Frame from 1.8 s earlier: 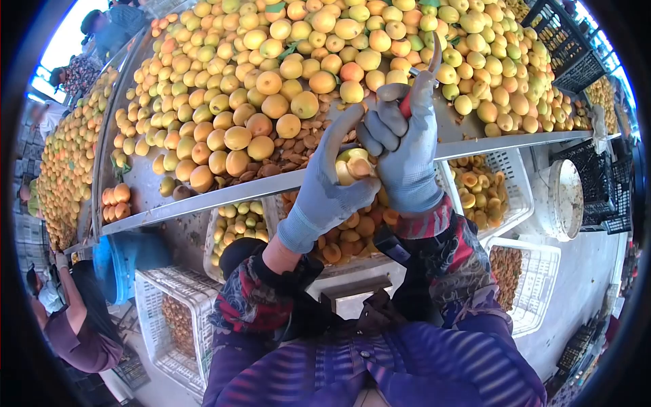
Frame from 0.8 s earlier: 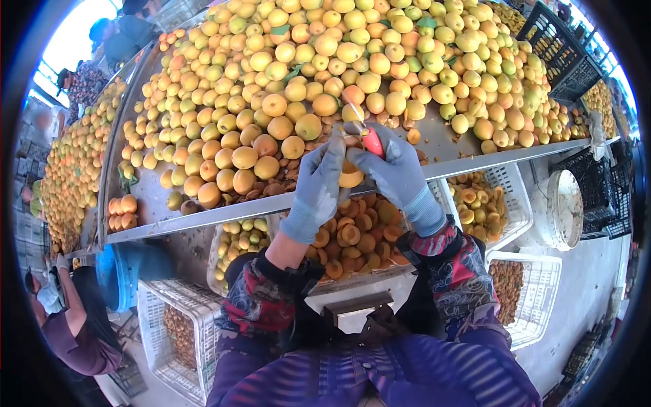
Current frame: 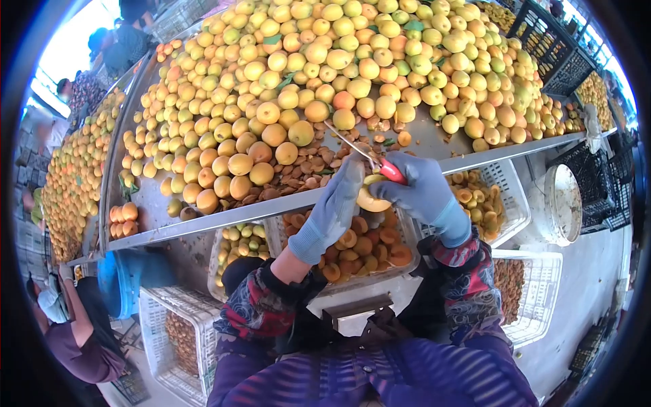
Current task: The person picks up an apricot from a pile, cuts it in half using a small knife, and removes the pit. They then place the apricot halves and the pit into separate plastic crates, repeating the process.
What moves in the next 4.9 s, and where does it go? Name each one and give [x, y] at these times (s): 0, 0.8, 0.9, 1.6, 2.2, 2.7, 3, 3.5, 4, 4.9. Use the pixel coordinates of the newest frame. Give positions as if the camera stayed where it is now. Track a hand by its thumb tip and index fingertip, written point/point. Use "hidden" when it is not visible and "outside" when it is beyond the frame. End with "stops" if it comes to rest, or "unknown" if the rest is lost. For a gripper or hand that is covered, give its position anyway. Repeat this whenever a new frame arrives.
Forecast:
red-handled curved knife: [376, 163] [475, 135] [448, 137] [358, 154] [350, 152] [351, 154] [344, 161] [339, 165] [341, 165] [344, 168]
yellow-orange apricot: [344, 119] [351, 118] [355, 119] [336, 150] [328, 154] [319, 143] [322, 143] [318, 140] [309, 140] [310, 139]
left hand: [353, 175]/[362, 162] [351, 132]/[348, 110] [355, 126]/[352, 109] [345, 172]/[338, 133] [345, 173]/[334, 133] [320, 153]/[321, 122] [325, 155]/[324, 125] [310, 141]/[320, 122] [299, 139]/[308, 124] [299, 143]/[311, 130]
right hand: [374, 190]/[385, 177] [475, 143]/[457, 149] [452, 143]/[433, 155] [367, 162]/[353, 182] [354, 165]/[341, 166] [358, 162]/[346, 182] [353, 165]/[342, 184] [337, 177]/[331, 175] [339, 179]/[341, 183] [340, 181]/[349, 175]

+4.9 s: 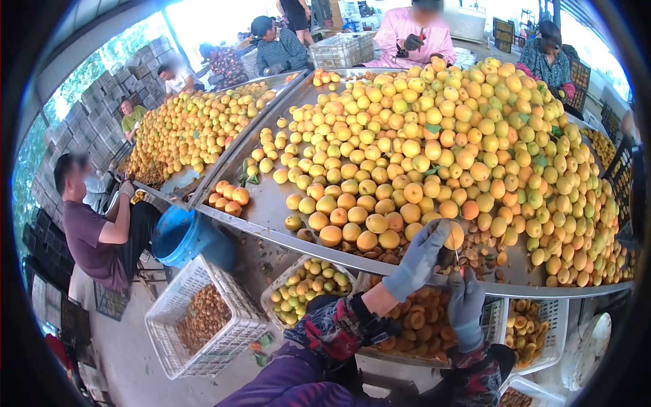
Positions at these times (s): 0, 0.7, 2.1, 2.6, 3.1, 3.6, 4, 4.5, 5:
red-handled curved knife: [459, 266] [456, 270] [512, 264] [538, 247] [528, 246] [522, 244] [534, 243] [552, 255] [558, 259]
yellow-orange apricot: [452, 235] [445, 225] [458, 264] [467, 275] [465, 275] [467, 274] [465, 272] hidden hidden
left hand: [446, 236]/[454, 228] [435, 215]/[449, 218] [454, 253]/[469, 251] [466, 286]/[480, 262] [468, 288]/[478, 265] [469, 289]/[478, 252] [469, 258]/[478, 258] [476, 278]/[482, 262] [473, 221]/[474, 200]
right hand: [454, 274]/[458, 272] [455, 283]/[458, 285] [501, 274]/[490, 269] [521, 247]/[508, 246] [512, 248]/[499, 248] [526, 242]/[504, 247] [533, 239]/[514, 242] [546, 253]/[531, 254] [552, 259]/[537, 260]

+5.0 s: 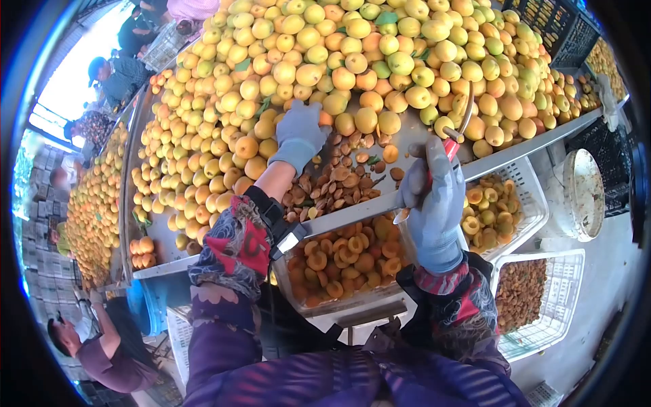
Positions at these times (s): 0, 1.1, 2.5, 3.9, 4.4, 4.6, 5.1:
red-handled curved knife: [455, 136] [309, 207] [301, 213] [301, 219] [304, 217] [316, 215] [313, 189]
red-blushed orange apricot: [323, 118] [272, 185] [259, 187] [252, 194] [260, 190] [235, 187] [302, 216]
left hand: [327, 133]/[317, 109] [288, 207]/[267, 158] [240, 189]/[259, 168] [231, 182]/[261, 171] [237, 185]/[267, 172] [216, 182]/[247, 168] [290, 208]/[307, 190]
right hand: [440, 142]/[418, 152] [315, 225]/[311, 227] [298, 228]/[307, 226] [298, 233]/[314, 229] [301, 233]/[316, 227] [319, 230]/[324, 227] [301, 225]/[308, 202]

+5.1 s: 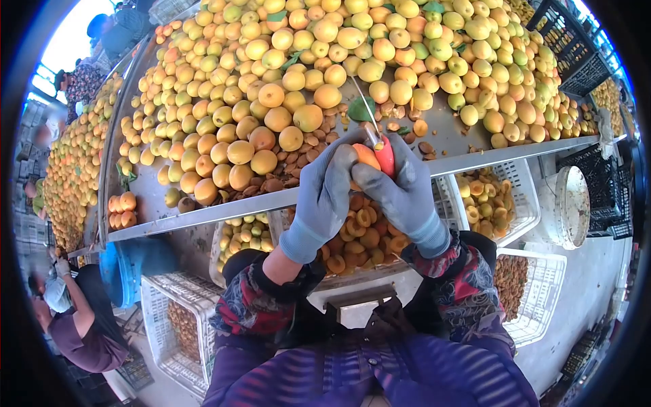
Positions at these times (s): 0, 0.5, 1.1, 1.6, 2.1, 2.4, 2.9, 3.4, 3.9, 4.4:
red-handled curved knife: [375, 136] [406, 132] [377, 134] [377, 143] [386, 131] [466, 112] [487, 128] [461, 111] [453, 118] [460, 121]
red-blushed orange apricot: [362, 163] [336, 166] [357, 170] [352, 181] [355, 165] [360, 169] [386, 195] stops
left hand: [352, 152]/[362, 139] [324, 144]/[357, 155] [350, 165]/[353, 148] [339, 158]/[353, 153] [367, 174]/[360, 139] [362, 183]/[363, 145] [394, 212]/[401, 171] [390, 212]/[393, 171] [391, 207]/[387, 161] [390, 191]/[388, 155]
right hand: [359, 173]/[361, 152] [397, 162]/[374, 155] [387, 157]/[376, 150] [361, 179]/[362, 165] [375, 159]/[372, 157] [444, 125]/[429, 129] [470, 135]/[432, 148] [467, 129]/[421, 147] [463, 123]/[426, 138] [473, 123]/[440, 136]

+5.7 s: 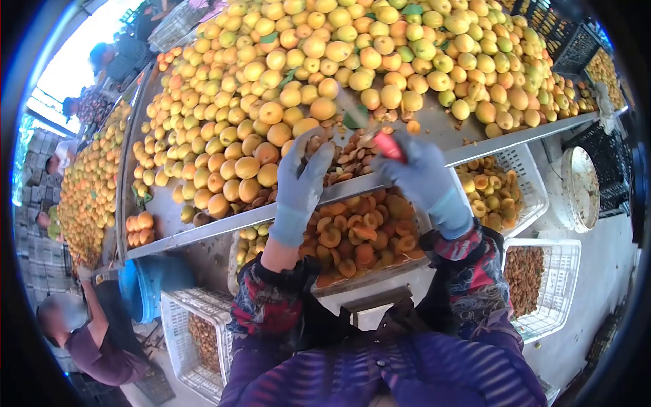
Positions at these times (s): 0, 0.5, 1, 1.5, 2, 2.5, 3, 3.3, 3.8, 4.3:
red-handled curved knife: [373, 132] [385, 123] [364, 137] [332, 159] [325, 164] [338, 137] [358, 126] [345, 149] [338, 162] [334, 163]
greenish-yellow apricot: [306, 129] [306, 131] [306, 133] [315, 156] [313, 157] [312, 140] [308, 134] [304, 138] [302, 146] [302, 148]
left hand: [326, 149]/[324, 135] [312, 139]/[302, 116] [279, 118]/[306, 122] [288, 130]/[325, 141] [282, 133]/[317, 140] [327, 147]/[316, 117] [277, 125]/[315, 114] [309, 146]/[312, 111] [317, 162]/[316, 122] [318, 165]/[319, 123]
right hand: [375, 168]/[382, 162] [383, 159]/[385, 153] [374, 154]/[365, 168] [347, 168]/[342, 184] [328, 179]/[332, 177] [361, 145]/[345, 186] [366, 136]/[363, 151] [356, 158]/[355, 180] [347, 177]/[357, 189] [339, 180]/[349, 184]

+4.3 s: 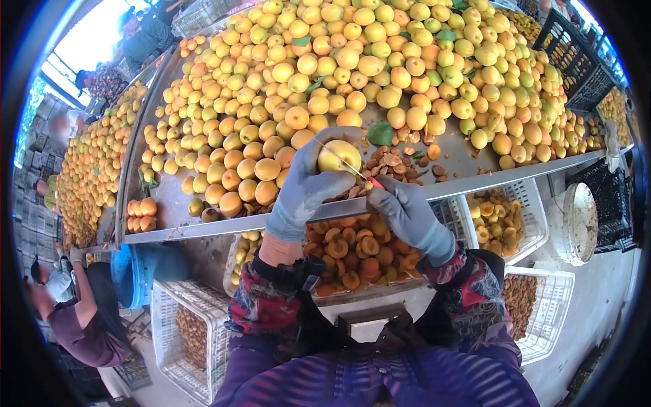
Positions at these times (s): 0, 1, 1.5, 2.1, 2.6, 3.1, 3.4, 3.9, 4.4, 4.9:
red-handled curved knife: [364, 178] [369, 171] [365, 178] [364, 174] [363, 176] [365, 179] [367, 179] [385, 177] [399, 145] [405, 152]
greenish-yellow apricot: [340, 160] [345, 146] [330, 140] [332, 133] [329, 135] [325, 139] [327, 138] [310, 132] [381, 173] [364, 191]
left hand: [353, 179]/[357, 137] [341, 146]/[354, 125] [327, 131]/[331, 122] [317, 136]/[329, 121] [318, 136]/[330, 120] [297, 130]/[332, 129] [304, 131]/[335, 131] [283, 122]/[317, 126] [368, 166]/[375, 145] [348, 162]/[381, 184]
right hand: [369, 196]/[375, 200] [371, 187]/[379, 193] [368, 192]/[378, 194] [372, 191]/[378, 187] [370, 193]/[382, 191] [364, 193]/[379, 196] [365, 193]/[381, 196] [394, 194]/[384, 195] [379, 184]/[378, 151] [389, 190]/[378, 166]

